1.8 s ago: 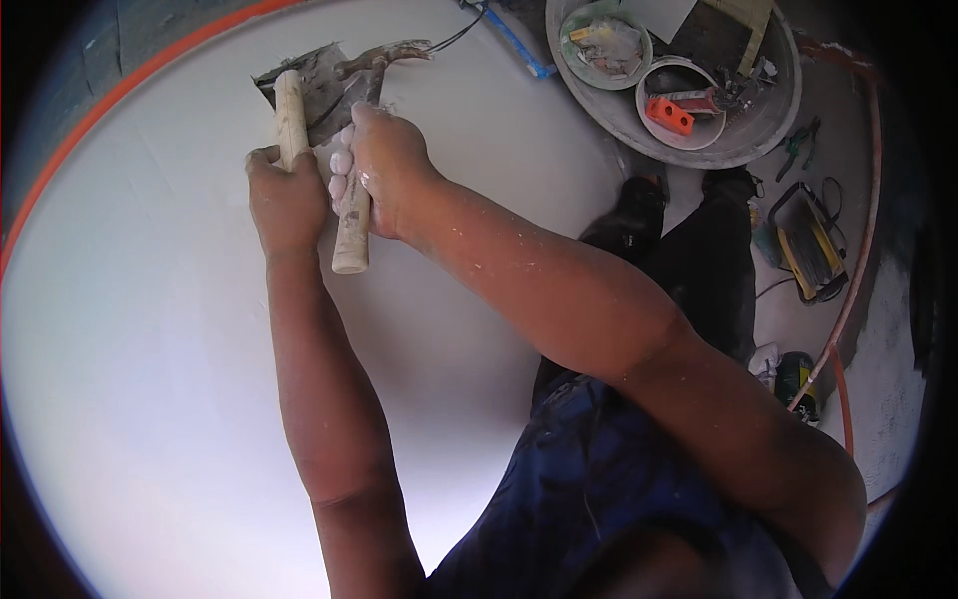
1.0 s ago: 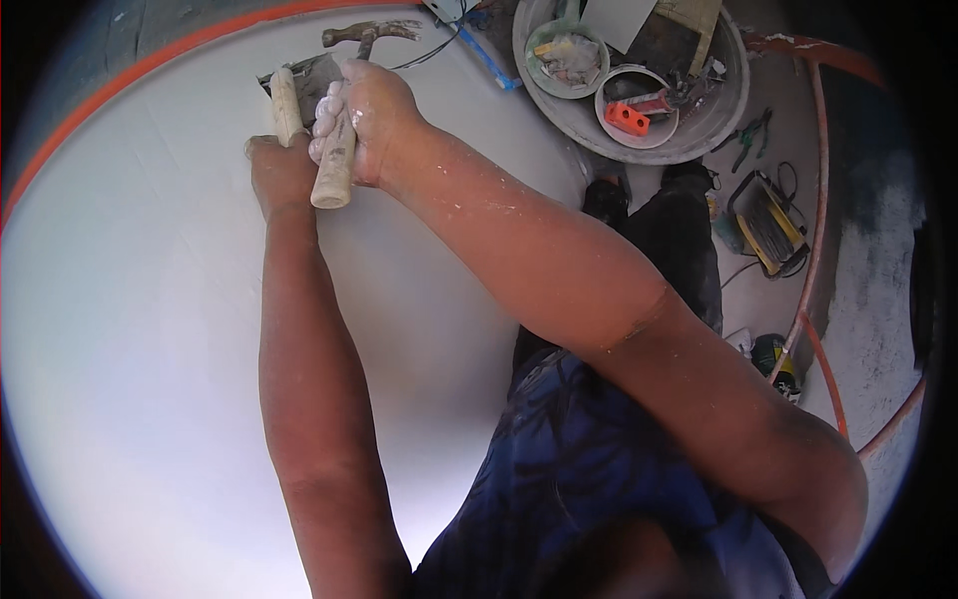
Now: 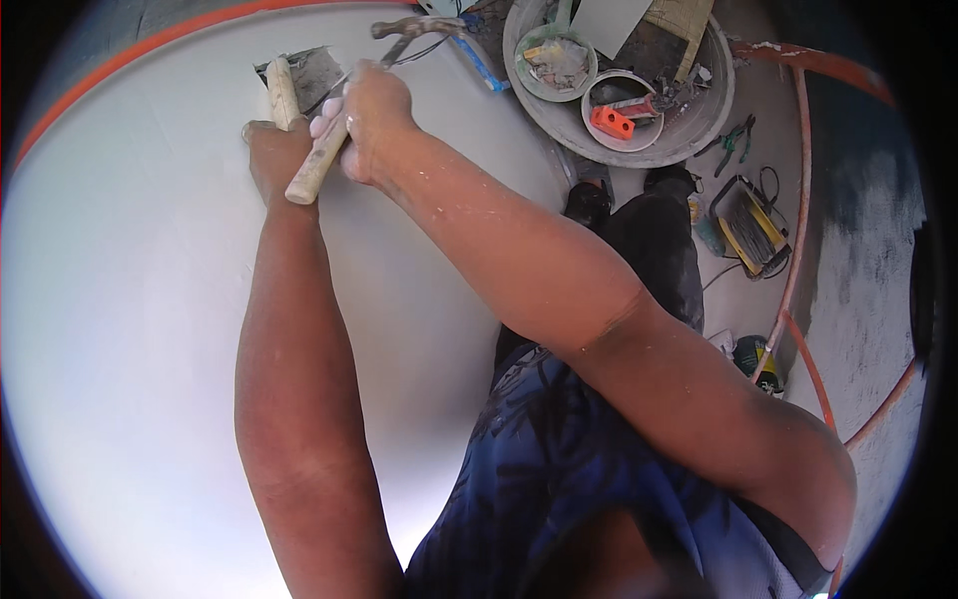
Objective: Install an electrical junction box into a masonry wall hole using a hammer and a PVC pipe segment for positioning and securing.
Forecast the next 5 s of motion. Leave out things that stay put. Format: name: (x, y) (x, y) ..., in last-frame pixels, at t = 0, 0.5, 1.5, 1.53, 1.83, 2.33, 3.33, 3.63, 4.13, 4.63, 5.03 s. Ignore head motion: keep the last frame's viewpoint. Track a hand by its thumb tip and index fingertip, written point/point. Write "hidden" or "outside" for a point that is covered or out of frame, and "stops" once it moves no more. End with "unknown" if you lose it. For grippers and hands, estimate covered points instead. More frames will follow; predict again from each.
claw hammer with wooden handle: (359, 93) (362, 105) (361, 112) (342, 115) (350, 109) (359, 105) (615, 158) (606, 153) (610, 150) (618, 150) (620, 149)
off-white PVC pipe segment: (284, 108) (280, 110) (284, 103) (285, 99) (289, 95) (293, 92) (554, 136) (453, 96) (219, 81) (216, 86) (260, 54)
left hand: (291, 120)/(266, 135) (295, 118)/(273, 132) (295, 111)/(281, 130) (294, 108)/(279, 127) (290, 105)/(279, 122) (299, 107)/(302, 128) (546, 160)/(531, 163) (448, 122)/(429, 123) (212, 91)/(191, 108) (204, 75)/(189, 97) (255, 55)/(227, 74)
right hand: (359, 57)/(343, 78) (351, 76)/(345, 94) (355, 89)/(344, 117) (343, 93)/(337, 123) (343, 85)/(337, 115) (350, 90)/(346, 121) (598, 158)/(604, 166) (591, 153)/(596, 162) (595, 144)/(599, 156) (603, 141)/(604, 151) (606, 139)/(605, 151)

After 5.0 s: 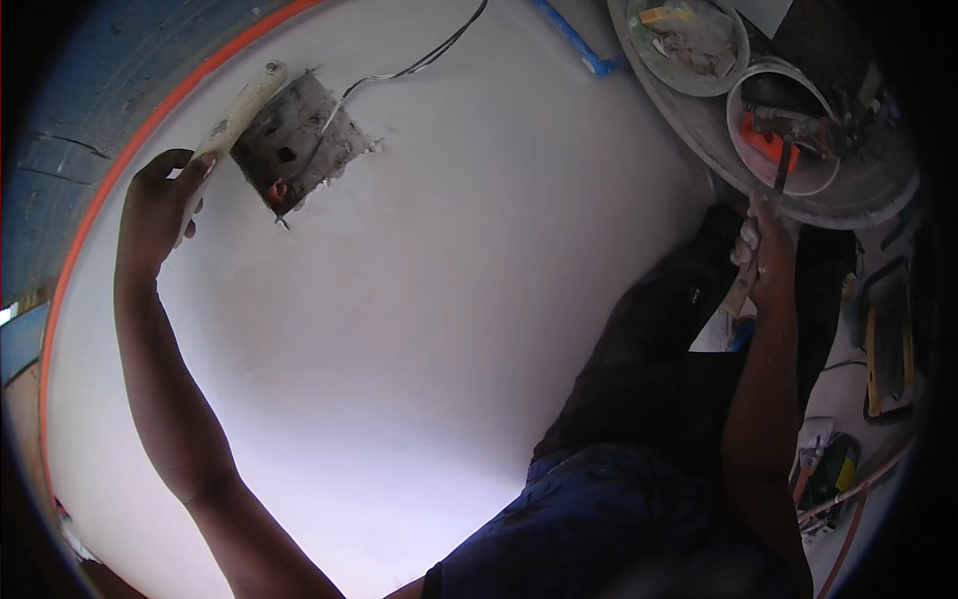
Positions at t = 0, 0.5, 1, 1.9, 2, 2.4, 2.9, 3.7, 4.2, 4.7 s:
claw hammer with wooden handle: (772, 213) (771, 214) (770, 208) (748, 214) (762, 209) (787, 210) (777, 212) (772, 202) (363, 150) (345, 159)
off-white PVC pipe segment: (219, 138) (244, 123) (278, 137) (304, 174) (313, 171) (338, 146) (348, 122) (338, 142) (348, 120) (339, 115)
left hand: (202, 158)/(197, 171) (222, 129)/(212, 146) (261, 180)/(251, 158) (313, 189)/(337, 178) (313, 188)/(342, 176) (333, 164)/(363, 138) (340, 145)/(364, 115) (330, 165)/(355, 130) (346, 144)/(378, 121) (350, 138)/(379, 119)
right hand: (756, 192)/(752, 208) (760, 192)/(753, 207) (759, 190)/(753, 206) (727, 197)/(732, 216) (741, 194)/(748, 213) (767, 202)/(774, 216) (758, 214)/(767, 226) (755, 218)/(763, 232) (388, 163)/(419, 96) (370, 145)/(376, 98)

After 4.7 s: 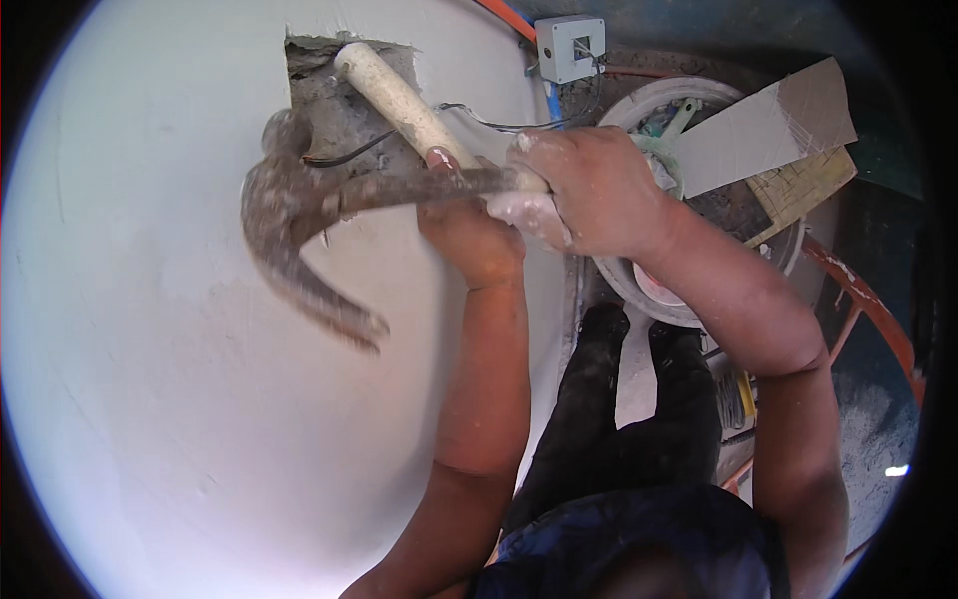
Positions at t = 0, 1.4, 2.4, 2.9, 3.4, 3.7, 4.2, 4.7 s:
claw hammer with wooden handle: (434, 184) (667, 340) (677, 240) (548, 129) (535, 116) (549, 104) (564, 113) (606, 117)
off-white PVC pipe segment: (419, 124) (533, 224) (439, 126) (442, 130) (450, 127) (443, 129) (450, 123) (437, 119)
left hand: (423, 158)/(460, 158) (550, 273)/(535, 256) (468, 167)/(471, 174) (472, 168)/(483, 179) (463, 166)/(483, 182) (469, 162)/(484, 181) stops
right hand: (500, 194)/(526, 152) (652, 344)/(655, 359) (646, 268)/(641, 283) (541, 157)/(545, 181) (548, 132)/(539, 169) (553, 132)/(545, 180) (550, 134)/(540, 186) (595, 135)/(578, 193)

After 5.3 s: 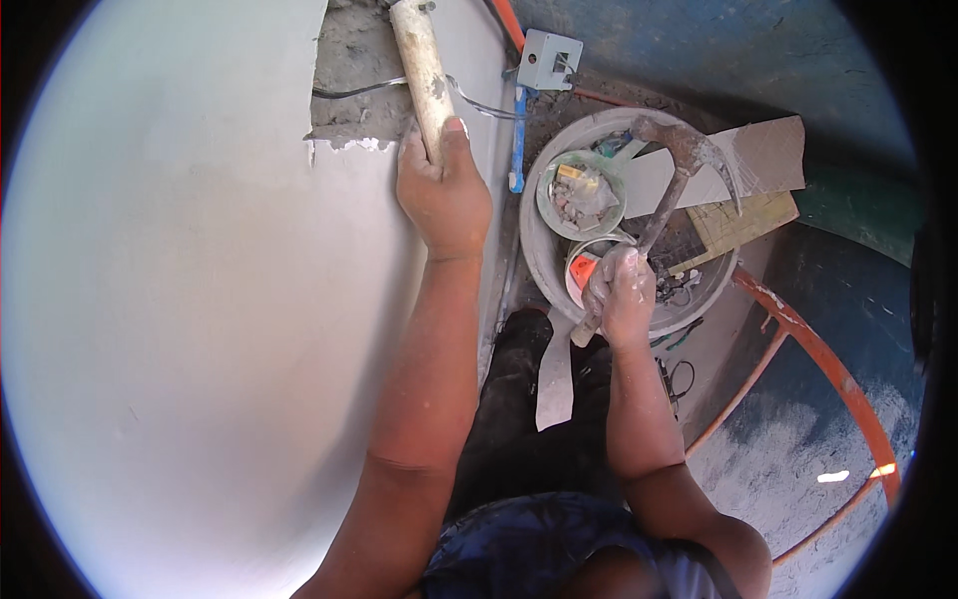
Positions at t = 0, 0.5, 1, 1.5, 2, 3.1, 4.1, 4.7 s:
claw hammer with wooden handle: (650, 234) (567, 80) (560, 84) (545, 105) (683, 348) (675, 309) (604, 108) (539, 80)
off-white PVC pipe segment: (428, 82) (427, 85) (421, 87) (414, 87) (489, 146) (425, 81) stops
left hand: (446, 123)/(445, 135) (441, 123)/(450, 143) (442, 121)/(450, 146) (442, 123)/(449, 148) (498, 195)/(484, 200) (444, 114)/(447, 136) (450, 100)/(471, 123) (450, 103)/(471, 122)
right hand: (622, 249)/(606, 268) (509, 119)/(521, 135) (511, 111)/(521, 127) (529, 153)/(536, 162) (652, 373)/(656, 377) (641, 339)/(648, 346) (556, 153)/(571, 171) (507, 117)/(520, 125)

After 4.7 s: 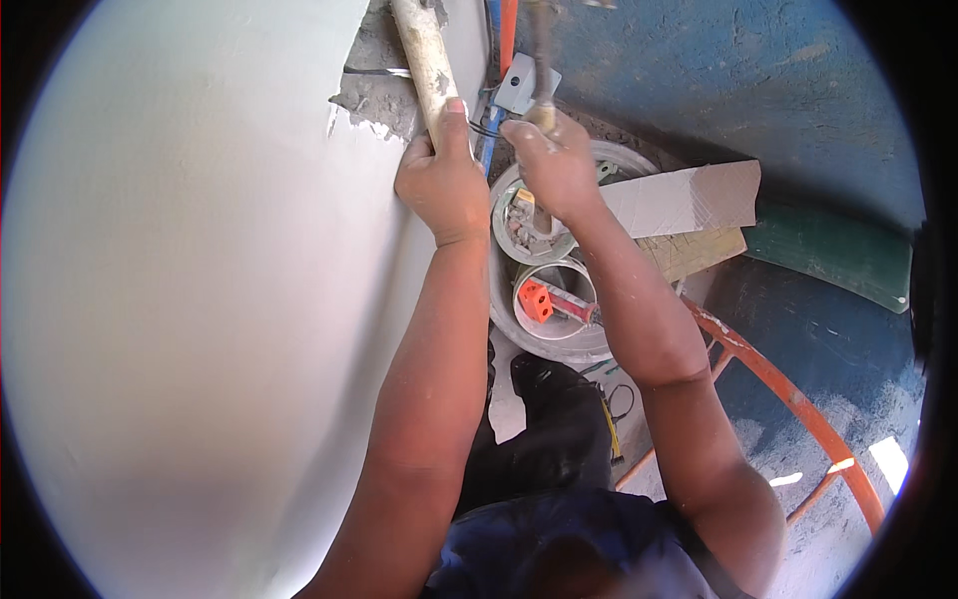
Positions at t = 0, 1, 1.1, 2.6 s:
claw hammer with wooden handle: (543, 93) (651, 371) (650, 368) (582, 122)
off-white PVC pipe segment: (433, 72) (431, 66) (433, 66) (451, 61)
left hand: (452, 100)/(465, 124) (454, 101)/(456, 140) (453, 100)/(457, 139) (468, 89)/(477, 115)
right hand: (505, 124)/(513, 135) (623, 397)/(626, 403) (622, 391)/(625, 397) (530, 148)/(543, 156)

